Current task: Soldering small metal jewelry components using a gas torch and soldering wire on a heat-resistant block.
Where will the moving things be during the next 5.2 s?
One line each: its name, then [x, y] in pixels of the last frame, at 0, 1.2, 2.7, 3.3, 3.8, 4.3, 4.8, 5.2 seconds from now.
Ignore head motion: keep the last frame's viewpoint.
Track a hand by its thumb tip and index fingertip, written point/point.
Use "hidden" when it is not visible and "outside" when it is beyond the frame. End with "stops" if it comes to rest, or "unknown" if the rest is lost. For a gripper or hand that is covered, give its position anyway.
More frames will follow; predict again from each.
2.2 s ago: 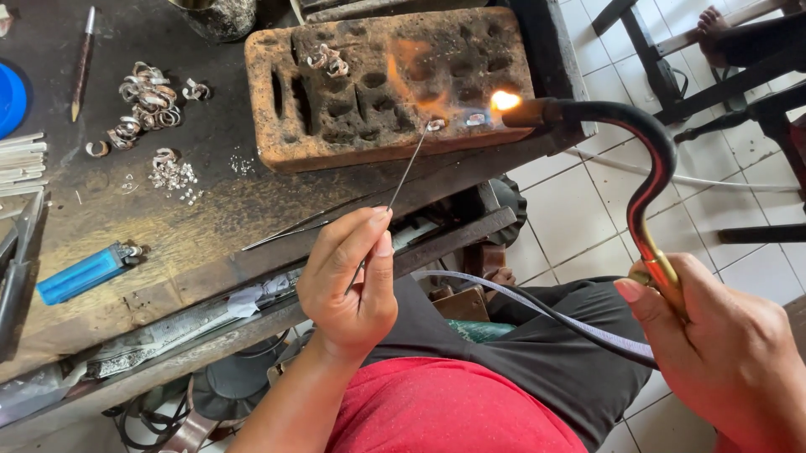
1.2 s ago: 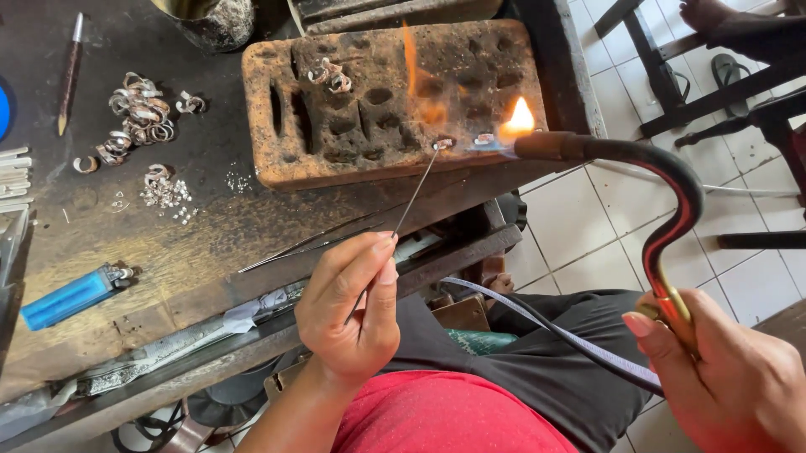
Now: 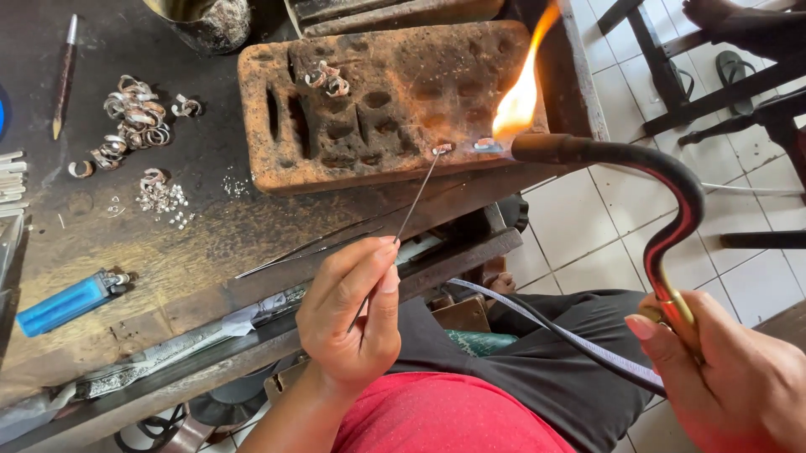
gas torch with curved neck: [689, 195] [691, 194] [676, 196] [692, 198] [684, 192] [707, 193] [685, 191] [673, 197]

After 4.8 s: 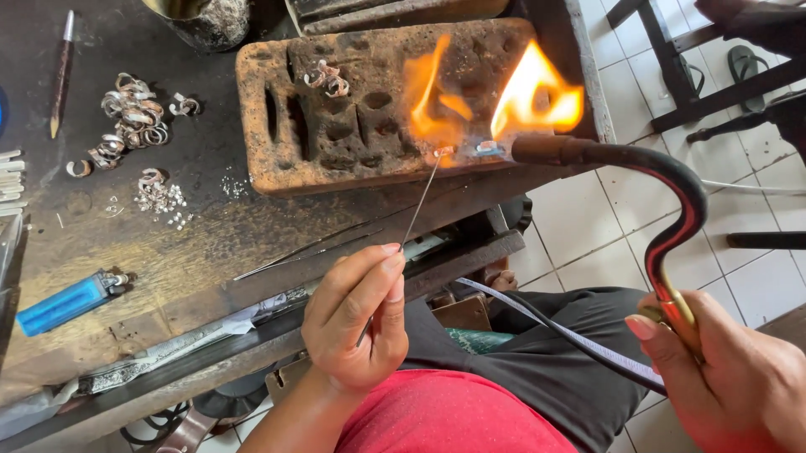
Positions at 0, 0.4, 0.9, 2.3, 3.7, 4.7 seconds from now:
gas torch with curved neck: [693, 195] [680, 201] [695, 198] [688, 200] [704, 198] [726, 181]

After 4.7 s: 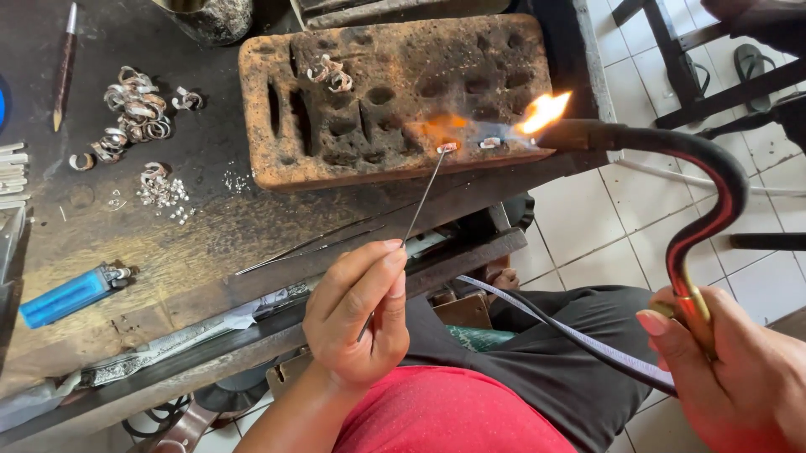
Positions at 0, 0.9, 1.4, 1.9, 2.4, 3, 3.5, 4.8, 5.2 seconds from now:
gas torch with curved neck: [730, 180] [716, 193] [697, 195] [698, 195] [701, 195] [708, 193] [699, 199] [710, 195] [697, 202]
right hand: [656, 316]/[657, 326] [651, 323]/[652, 325] [641, 323]/[645, 319] [643, 320]/[646, 322] [644, 318]/[645, 319] [646, 319]/[650, 323] [644, 325]/[647, 325] [641, 321]/[644, 321] [639, 326]/[641, 322]

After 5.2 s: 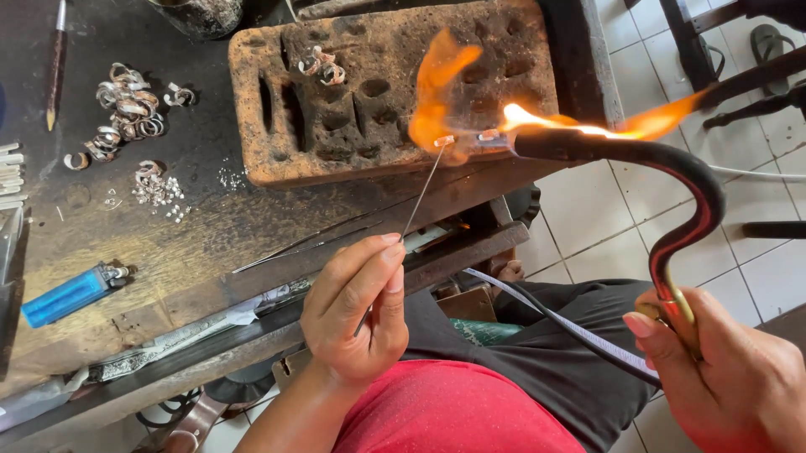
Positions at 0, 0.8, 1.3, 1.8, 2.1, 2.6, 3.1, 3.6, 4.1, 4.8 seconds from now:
gas torch with curved neck: [708, 193] [712, 189] [711, 190] [735, 180] [731, 183] [712, 189] [706, 191] [774, 234] [797, 171] [699, 184]
right hand: [644, 322]/[647, 317] [645, 319]/[649, 314] [644, 319]/[649, 310] [649, 316]/[652, 316] [647, 315]/[650, 314] [643, 318]/[647, 313] [640, 322]/[644, 311] [677, 307]/[676, 305] [657, 310]/[656, 315] [616, 317]/[622, 320]

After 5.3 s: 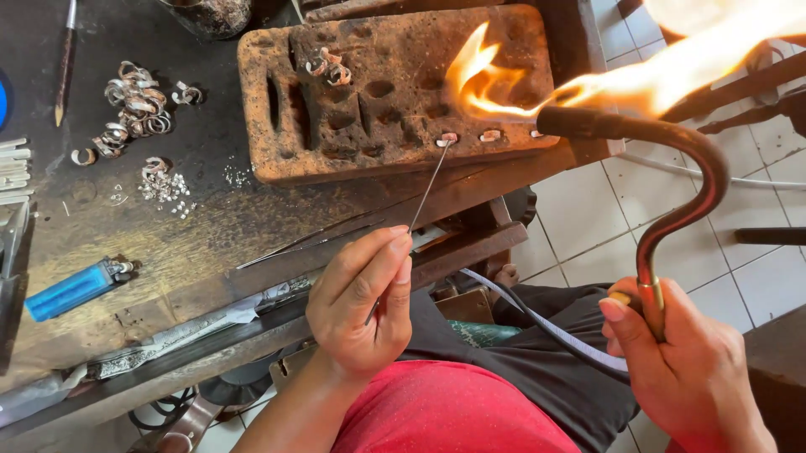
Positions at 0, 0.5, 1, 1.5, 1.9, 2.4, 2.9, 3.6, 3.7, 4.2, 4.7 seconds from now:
gas torch with curved neck: [713, 172] [709, 170] [711, 152] [711, 149] [718, 165] [747, 181] [740, 195] [743, 210] [749, 205] stops
thin metal soldering wire: [424, 195] [420, 187] [310, 159] [264, 126] [371, 180] [450, 189] [451, 197] [455, 192] stops
small silver ring piece: [447, 140] [441, 129] [353, 84] [327, 48] stops
left hand: [403, 263]/[404, 244] [398, 257]/[400, 238] [283, 227]/[288, 198] [249, 165]/[253, 136] [335, 248]/[346, 223] [417, 258]/[421, 235] [420, 261]/[425, 241] [423, 258]/[431, 238] stops
right hand: [618, 306]/[640, 333] [616, 307]/[625, 326] [610, 293]/[613, 302] [611, 291]/[611, 298] [641, 306]/[644, 305] [670, 318]/[675, 327] [677, 327]/[679, 332] [672, 334]/[673, 336] [676, 330]/[673, 333] [673, 328]/[669, 338] [670, 327]/[667, 331]

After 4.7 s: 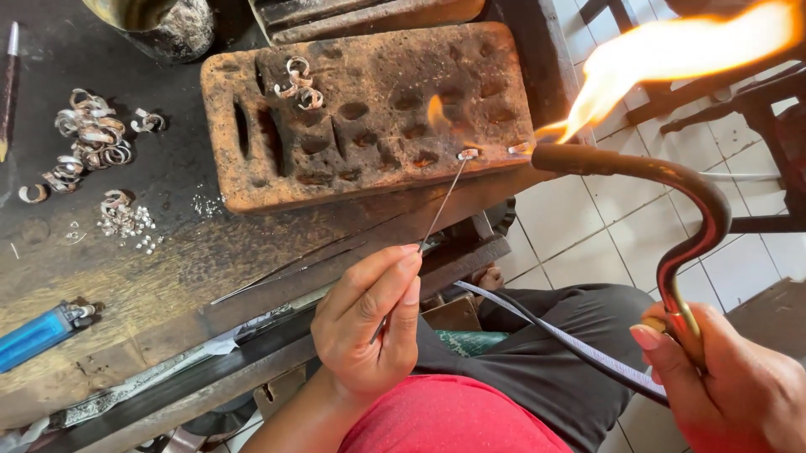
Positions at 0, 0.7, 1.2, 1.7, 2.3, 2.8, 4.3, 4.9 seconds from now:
gas torch with curved neck: [715, 209] [723, 206] [719, 208] [718, 207] [714, 207] [757, 204] [695, 220] [703, 225]
thin metal soldering wire: [438, 213] [421, 201] [424, 206] [425, 207] [428, 206] [420, 212] [436, 214] [433, 213]
left hand: [409, 282]/[415, 261] [385, 268]/[394, 244] [395, 265]/[402, 246] [397, 265]/[403, 242] [398, 263]/[405, 244] [388, 273]/[394, 250] [406, 287]/[409, 264] [402, 285]/[406, 269]
right hand: [653, 332]/[650, 335] [657, 328]/[654, 330] [653, 330]/[650, 337] [652, 328]/[648, 334] [652, 328]/[647, 332] [665, 320]/[659, 332] [643, 344]/[653, 344] [645, 345]/[655, 348]

